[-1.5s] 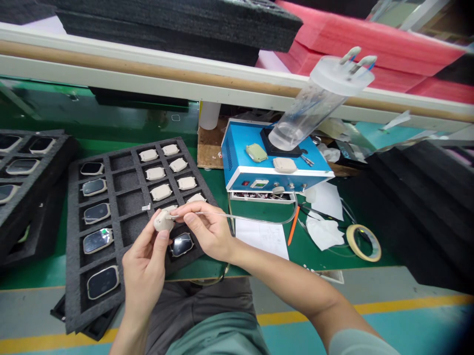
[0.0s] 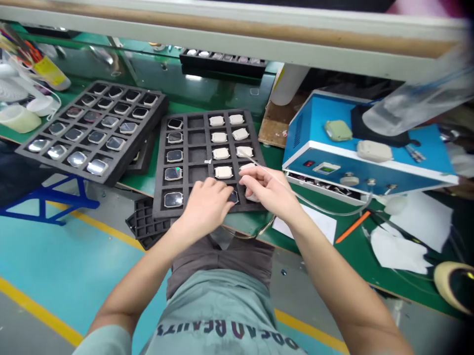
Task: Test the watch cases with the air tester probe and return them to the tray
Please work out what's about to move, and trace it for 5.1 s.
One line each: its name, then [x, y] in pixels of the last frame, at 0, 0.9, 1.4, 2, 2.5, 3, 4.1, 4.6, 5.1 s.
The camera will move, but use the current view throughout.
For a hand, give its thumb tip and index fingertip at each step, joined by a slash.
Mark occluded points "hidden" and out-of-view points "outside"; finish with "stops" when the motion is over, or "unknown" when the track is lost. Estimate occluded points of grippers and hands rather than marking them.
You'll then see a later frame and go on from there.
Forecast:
beige watch case: [231, 197] [182, 176] [199, 175] [201, 178] [202, 179] [221, 169] [225, 164] stops
air tester probe with clear tube: [252, 161] [217, 161] hidden hidden [240, 161] [239, 150] [240, 163] stops
left hand: [226, 199]/[226, 192] [195, 171]/[199, 167] [205, 168]/[211, 167] [208, 174]/[212, 174] [219, 181]/[212, 175] [224, 170]/[220, 156] [231, 172]/[227, 159] stops
right hand: [240, 179]/[239, 178] [210, 162]/[215, 164] [211, 175]/[215, 176] [204, 179]/[216, 167] [348, 209]/[350, 219] [252, 159]/[252, 153] [247, 165]/[243, 163] stops

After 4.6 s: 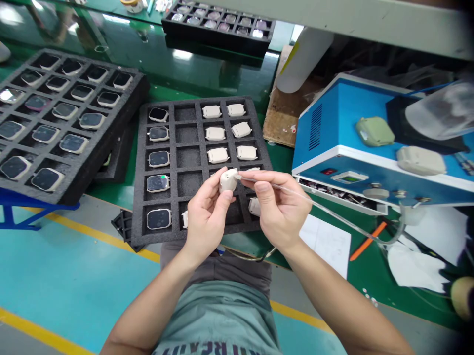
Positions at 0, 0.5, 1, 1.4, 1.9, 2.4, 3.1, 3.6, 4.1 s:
beige watch case: [228, 181] [228, 181] [229, 179] [228, 173] [227, 172] [228, 173] [208, 200] [144, 351] [172, 301]
air tester probe with clear tube: [247, 177] [246, 176] [249, 177] [257, 173] [257, 172] [261, 174] [250, 185] [236, 287] [236, 287]
left hand: [236, 190]/[230, 168] [234, 190]/[229, 169] [233, 188]/[228, 167] [231, 182]/[224, 161] [232, 180]/[224, 160] [235, 182]/[224, 161] [210, 201]/[204, 178] outside/[142, 314] [176, 311]/[174, 300]
right hand: [258, 182]/[253, 178] [259, 182]/[252, 178] [256, 181]/[250, 178] [257, 174]/[248, 173] [255, 172]/[247, 172] [255, 173]/[244, 173] [225, 201]/[217, 199] outside/[154, 342] [173, 307]/[181, 319]

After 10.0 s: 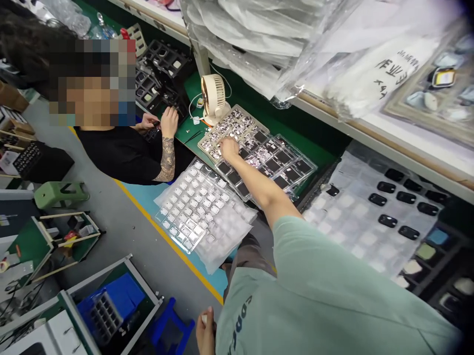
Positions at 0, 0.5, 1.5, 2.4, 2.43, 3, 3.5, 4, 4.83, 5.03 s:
beige watch case: hidden [205, 302] outside hidden hidden hidden hidden hidden hidden hidden
tiny watch component: hidden [223, 159] outside hidden hidden hidden hidden hidden hidden hidden
right hand: [218, 146]/[221, 144] [221, 153]/[219, 157] outside unknown

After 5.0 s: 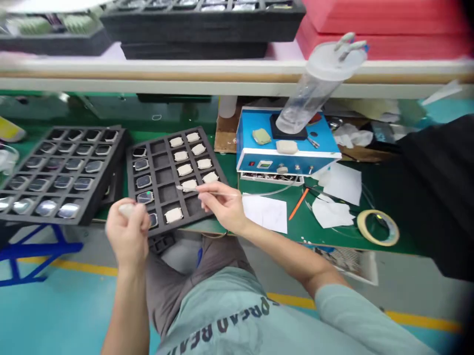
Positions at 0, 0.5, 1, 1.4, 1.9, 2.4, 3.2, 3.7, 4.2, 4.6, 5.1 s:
beige watch case: [127, 210] [185, 185] [193, 184] [197, 186] [198, 184] [198, 185] [196, 181] stops
air tester probe with clear tube: [189, 189] [209, 175] [211, 172] [206, 181] [206, 180] [206, 180] [209, 175] stops
left hand: [148, 198]/[137, 199] [191, 186]/[178, 179] [200, 187]/[194, 179] [203, 188]/[199, 179] [204, 189]/[199, 180] [203, 190]/[198, 179] [201, 186]/[193, 176] stops
right hand: [200, 194]/[196, 193] [217, 174]/[207, 174] [215, 173]/[212, 171] [210, 179]/[206, 179] [211, 180]/[207, 179] [210, 180]/[207, 180] [207, 177]/[203, 178] stops

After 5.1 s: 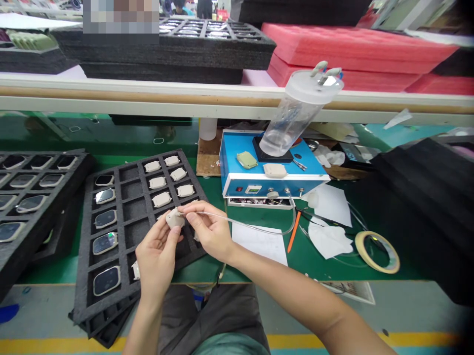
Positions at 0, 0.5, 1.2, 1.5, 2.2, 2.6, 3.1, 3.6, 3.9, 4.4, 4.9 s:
beige watch case: [175, 218] [176, 219] [178, 221] [177, 220] [176, 219] [178, 244] [183, 255] stops
beige watch case: [107, 281] [107, 281] [107, 281] [107, 281] [107, 281] [107, 281] [107, 281] [113, 293] [135, 251] [161, 234] [172, 228]
air tester probe with clear tube: [191, 212] [190, 214] [188, 217] [190, 214] [190, 213] [199, 212] [200, 219] [198, 222] [196, 223] [188, 224] [186, 223]
left hand: [182, 223]/[172, 211] [182, 224]/[172, 211] [182, 228]/[176, 214] [182, 227]/[173, 213] [181, 225]/[172, 212] [173, 247]/[177, 231] [175, 274]/[174, 255] [116, 298]/[127, 283] [123, 254]/[130, 237] [166, 234]/[157, 220] [176, 234]/[170, 221]
right hand: [187, 214]/[182, 216] [187, 215]/[182, 216] [187, 219]/[183, 219] [187, 216]/[183, 217] [186, 216]/[182, 217] [205, 208]/[202, 209] [201, 212]/[202, 212] [199, 214]/[197, 214] [198, 217]/[196, 215] [193, 224]/[188, 223] [193, 226]/[187, 222]

